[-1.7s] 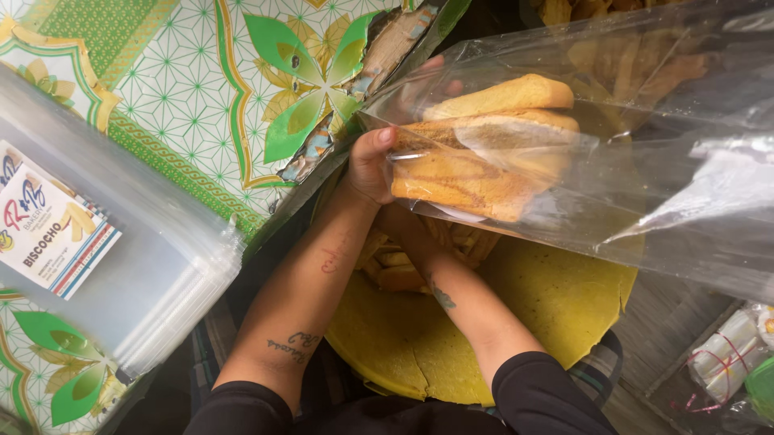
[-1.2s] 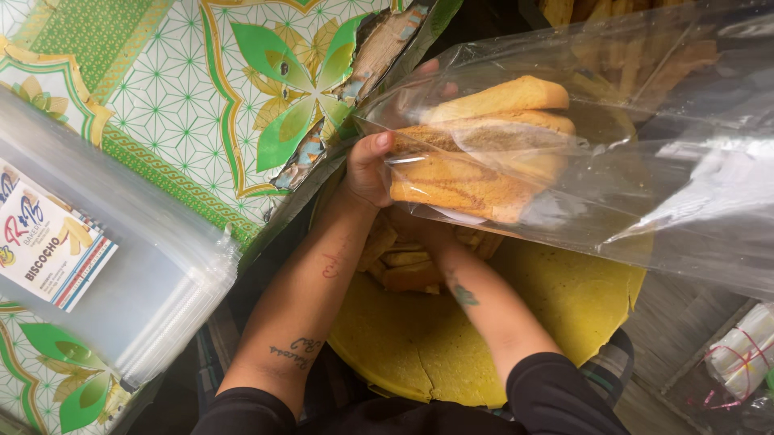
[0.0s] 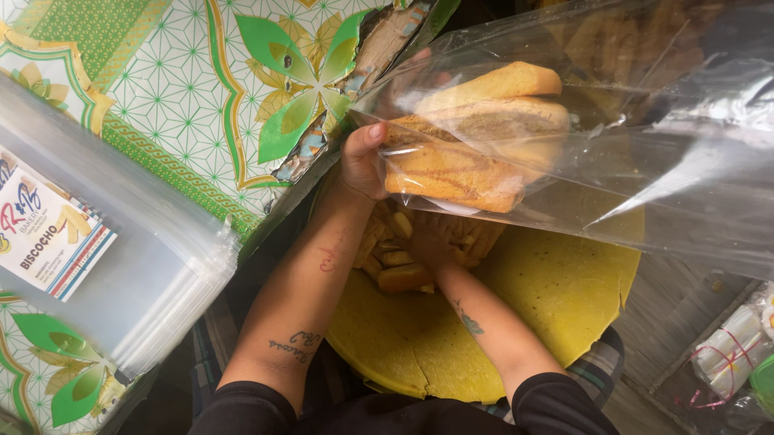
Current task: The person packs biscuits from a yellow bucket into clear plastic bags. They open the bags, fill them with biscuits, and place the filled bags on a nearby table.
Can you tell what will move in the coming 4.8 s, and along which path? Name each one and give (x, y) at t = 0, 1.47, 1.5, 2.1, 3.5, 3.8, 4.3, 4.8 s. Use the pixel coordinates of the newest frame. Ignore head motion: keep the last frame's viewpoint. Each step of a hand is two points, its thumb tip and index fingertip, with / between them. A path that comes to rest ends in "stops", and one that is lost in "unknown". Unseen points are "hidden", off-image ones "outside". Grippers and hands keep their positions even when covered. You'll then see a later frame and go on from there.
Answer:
clear plastic bag of biscuits with label: (526, 145) (516, 135) (514, 136) (515, 138) (526, 148) (533, 149) (551, 156) (528, 176)
handful of biscuits: hidden hidden hidden hidden hidden hidden (351, 276) (571, 268)
left hand: (380, 133)/(425, 54) (367, 128)/(414, 52) (366, 128)/(413, 51) (368, 128)/(417, 55) (383, 134)/(430, 57) (382, 132)/(427, 55) (387, 149)/(424, 68) (383, 179)/(412, 121)
right hand: (398, 235)/(421, 200) (415, 261)/(428, 221) (415, 255)/(429, 214) (427, 264)/(416, 225) (349, 213)/(356, 181) (335, 209)/(343, 176) (368, 259)/(375, 226) (589, 267)/(553, 223)

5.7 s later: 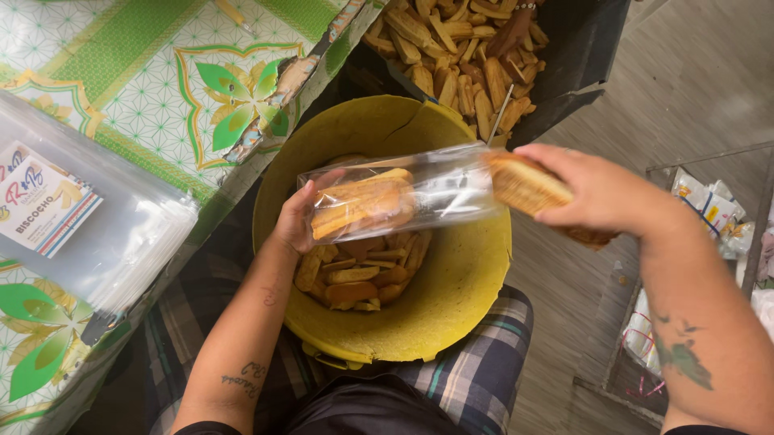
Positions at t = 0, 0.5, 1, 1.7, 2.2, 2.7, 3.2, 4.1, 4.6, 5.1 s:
clear plastic bag of biscuits with label: (393, 196) (397, 221) (399, 209) (418, 230) (427, 224) (431, 235) (445, 259) (412, 239) (427, 256) (423, 225)
handful of biscuits: (544, 196) (440, 233) (450, 212) (391, 230) (381, 230) (414, 228) (414, 251) (479, 235) hidden hidden
left hand: (310, 181)/(342, 173) (313, 185)/(343, 169) (306, 175)/(346, 171) (322, 203)/(365, 181) (320, 204)/(379, 193) (302, 218)/(366, 177) (367, 251)/(358, 182) (322, 205)/(334, 171) (363, 221)/(373, 192) (327, 212)/(351, 165)
right hand: (531, 219)/(516, 152) (459, 265)/(436, 198) (462, 215)/(449, 159) (417, 246)/(403, 212) (434, 226)/(405, 206) (457, 231)/(435, 208) (452, 253)/(447, 233) (484, 269)/(503, 225) (454, 250)/(455, 242) (467, 260)/(466, 232)

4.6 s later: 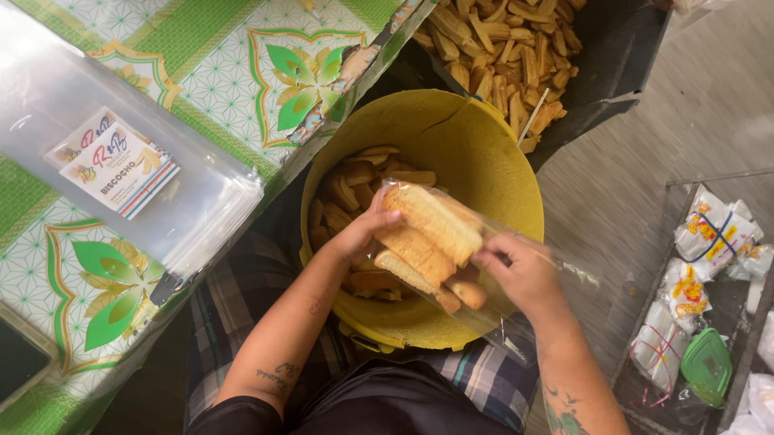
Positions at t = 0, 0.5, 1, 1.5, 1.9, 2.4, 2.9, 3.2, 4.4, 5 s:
clear plastic bag of biscuits with label: (453, 256) (457, 225) (468, 245) (467, 255) (467, 246) (439, 152) (429, 160) (429, 157) (443, 163) (457, 185)
left hand: (395, 215)/(403, 188) (367, 202)/(388, 160) (391, 242)/(408, 176) (404, 215)/(420, 192) (400, 206)/(421, 200) (339, 180)/(372, 170) (339, 180)/(368, 175) (333, 178)/(368, 174) (327, 176)/(365, 168) (315, 188)/(350, 178)
right hand: (482, 253)/(483, 245) (496, 263)/(499, 237) (503, 279)/(516, 242) (471, 275)/(478, 236) (483, 272)/(476, 268) (575, 163)/(582, 158) (411, 270)/(406, 266) (403, 267)/(398, 262) (377, 266)/(375, 252) (358, 276)/(356, 259)

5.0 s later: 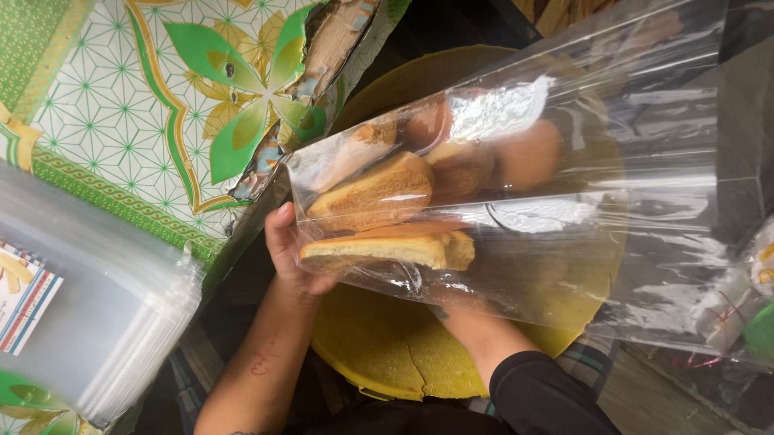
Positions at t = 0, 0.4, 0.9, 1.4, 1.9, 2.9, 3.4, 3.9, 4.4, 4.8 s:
clear plastic bag of biscuits with label: (496, 193) (504, 194) (496, 181) (475, 170) (477, 232) (489, 280) (494, 232) (482, 247) (495, 263) (504, 282)
handful of biscuits: hidden hidden hidden (679, 188) (595, 266) (487, 298) (642, 236) (584, 277) hidden hidden
left hand: (286, 206)/(338, 179) (288, 206)/(340, 180) (283, 200)/(338, 169) (298, 182)/(363, 161) (336, 188)/(400, 185) (364, 228)/(404, 182) (366, 207)/(405, 192) (373, 236)/(395, 164) (386, 274)/(394, 168) (354, 258)/(418, 202)
right hand: (363, 260)/(362, 234) (360, 258)/(359, 228) (428, 181)/(425, 152) (653, 222)/(604, 147) (629, 301)/(617, 238) (595, 329)/(553, 317) (680, 282)/(704, 218) (666, 314)/(647, 253) (526, 301)/(545, 280) (519, 292)/(550, 258)

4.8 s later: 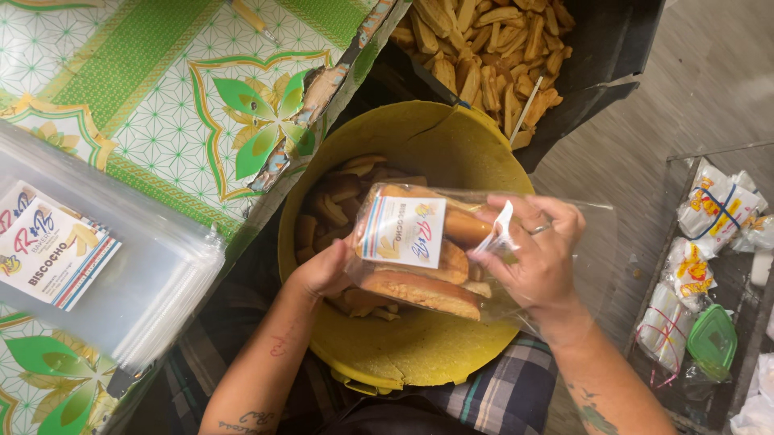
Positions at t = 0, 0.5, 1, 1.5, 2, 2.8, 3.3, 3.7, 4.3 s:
clear plastic bag of biscuits with label: (457, 251) (454, 253) (447, 267) (418, 174) (418, 140) (424, 162) (418, 187) (426, 243) (441, 312)
single long biscuit: hidden hidden hidden hidden hidden hidden hidden (558, 230) (455, 263)
left hand: (339, 242)/(388, 212) (365, 255)/(376, 188) (361, 262)/(382, 185) (307, 214)/(356, 198) (288, 218)/(335, 198) (305, 213)/(349, 201) (315, 209)/(353, 200) (334, 207)/(366, 192) (372, 221)/(404, 235)
right hand: (467, 252)/(482, 218) (494, 255)/(504, 219) (499, 253)/(481, 251) (566, 153)/(566, 136) (413, 235)/(407, 235) (413, 262)/(407, 258) (431, 236)/(422, 226) (603, 236)/(604, 219) (497, 298)/(468, 269)

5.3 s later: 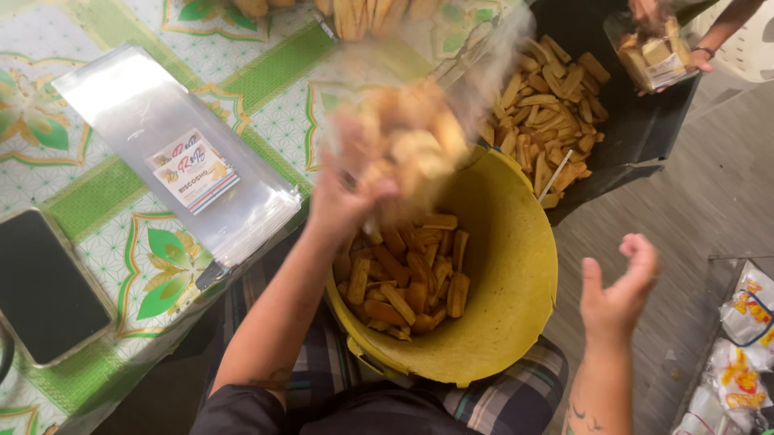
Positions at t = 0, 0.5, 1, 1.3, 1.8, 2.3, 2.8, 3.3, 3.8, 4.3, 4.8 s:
clear plastic bag of biscuits with label: (411, 127) (312, 36) (307, 25) stops
empty clear plastic bag: (179, 155) (179, 155) (179, 155) (180, 160) (254, 150) (426, 250) (420, 263) (413, 273) (439, 253) (430, 257) (432, 258)
left hand: (391, 191)/(344, 129) (373, 130)/(331, 81) (335, 108)/(305, 97) (248, 216)/(186, 174) (254, 241)/(233, 190) (418, 266)/(417, 222) (396, 258)/(401, 258) (405, 246)/(398, 257) (432, 260)/(438, 240) (424, 273)/(422, 249) (418, 262)/(425, 252)
right hand: (584, 262)/(631, 241) (521, 305)/(556, 283) (527, 313)/(555, 287) (523, 318)/(552, 292) (503, 314)/(534, 295) (437, 279)/(434, 272) (444, 272)/(455, 261) (412, 275)/(418, 263) (431, 262)/(427, 245) (416, 277)/(417, 254) (415, 276)/(414, 262)

